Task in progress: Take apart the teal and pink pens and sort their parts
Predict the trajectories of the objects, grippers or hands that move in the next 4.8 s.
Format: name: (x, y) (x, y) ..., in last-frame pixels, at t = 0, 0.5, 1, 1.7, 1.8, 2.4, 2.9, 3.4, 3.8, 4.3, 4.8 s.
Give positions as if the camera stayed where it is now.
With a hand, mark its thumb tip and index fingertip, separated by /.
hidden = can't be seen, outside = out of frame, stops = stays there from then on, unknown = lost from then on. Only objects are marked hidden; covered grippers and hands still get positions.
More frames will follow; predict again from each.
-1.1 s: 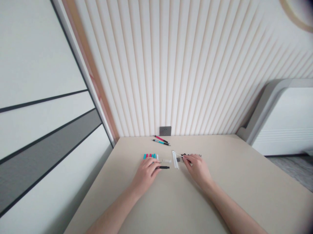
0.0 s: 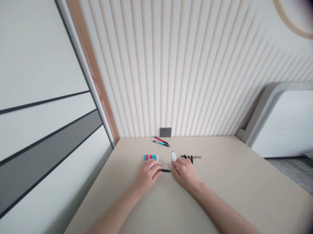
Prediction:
black pen grip sleeve: (165, 170) (169, 178) (168, 174) stops
metal pen tip cone: (159, 170) (163, 176) (162, 173) hidden hidden hidden hidden hidden hidden hidden hidden
left hand: (161, 172)/(163, 170) (164, 178)/(167, 176) (163, 175)/(165, 173) stops
right hand: (174, 165)/(171, 166) (171, 173)/(167, 171) (180, 161)/(178, 162) (182, 160)/(182, 163) (182, 160)/(182, 163) (183, 162)/(181, 161) (186, 162)/(181, 160) (184, 162)/(180, 161) (184, 161)/(180, 162) (182, 161)/(179, 163) (180, 162)/(176, 162)

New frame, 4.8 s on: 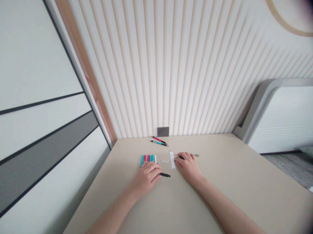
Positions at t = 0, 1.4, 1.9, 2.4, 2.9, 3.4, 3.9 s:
black pen grip sleeve: (165, 175) (167, 171) (168, 173) (174, 165) (189, 154) (188, 158) (186, 157)
right hand: (178, 161)/(174, 161) (171, 173)/(168, 173) (170, 176)/(168, 173) (175, 167)/(172, 166) (189, 155)/(187, 155) (188, 161)/(186, 157) (189, 161)/(185, 157)

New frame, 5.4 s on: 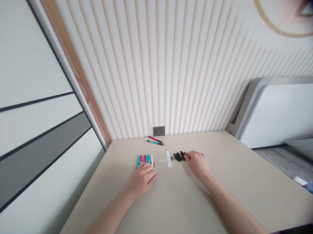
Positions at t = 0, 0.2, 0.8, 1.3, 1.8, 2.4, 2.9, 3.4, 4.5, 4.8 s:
right hand: (187, 156)/(186, 158) (186, 156)/(185, 158) (187, 156)/(187, 161) (186, 156)/(186, 160) (186, 157)/(184, 159) (188, 155)/(188, 160) (185, 157)/(185, 159) (190, 157)/(191, 162) (186, 159)/(183, 156) (174, 166)/(170, 164)

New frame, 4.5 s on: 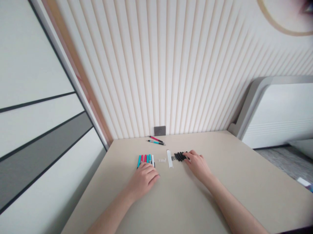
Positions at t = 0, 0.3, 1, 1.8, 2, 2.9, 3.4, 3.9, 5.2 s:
metal pen tip cone: (159, 175) (159, 175) (160, 178) (197, 150) (196, 152) (196, 152) hidden hidden (197, 153)
right hand: (187, 158)/(183, 155) (175, 165)/(171, 164) (163, 181)/(159, 180) (200, 152)/(198, 150) (200, 154)/(197, 152) (198, 154)/(196, 153) (190, 153)/(188, 153) (186, 159)/(183, 158) (180, 162)/(176, 159)

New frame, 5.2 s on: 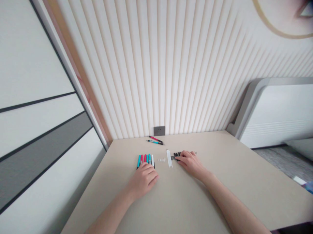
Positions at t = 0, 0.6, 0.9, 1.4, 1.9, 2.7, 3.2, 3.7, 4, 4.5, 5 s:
teal pen with black grip: (156, 142) (156, 142) (156, 142) (156, 142) (156, 142) (156, 142) (156, 142) (156, 142) (156, 142) (155, 144) (157, 156)
left hand: (158, 176)/(157, 180) (158, 176)/(157, 180) (158, 176)/(157, 180) (158, 177)/(157, 180) (158, 177)/(157, 180) (158, 177)/(156, 180) (158, 177)/(157, 180) (158, 177)/(157, 180) (148, 166)/(151, 164) (137, 158)/(139, 158) (144, 162)/(142, 151)
right hand: (180, 161)/(175, 159) (179, 160)/(176, 159) (179, 160)/(175, 159) (183, 158)/(179, 156) (189, 160)/(185, 156) (187, 160)/(183, 156) (186, 159)/(183, 155) (181, 156)/(178, 156) (167, 146)/(165, 147) (163, 146)/(162, 145) (168, 154)/(166, 155)

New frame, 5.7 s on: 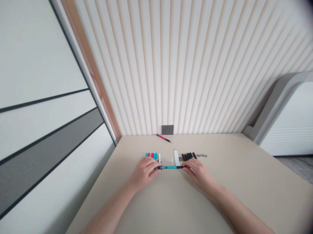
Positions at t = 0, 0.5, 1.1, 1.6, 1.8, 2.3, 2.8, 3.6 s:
right hand: (185, 168)/(181, 168) (185, 167)/(181, 167) (185, 166)/(186, 174) (186, 166)/(183, 169) (184, 165)/(184, 174) (183, 166)/(186, 177) (183, 167)/(181, 172) (182, 168)/(180, 169)

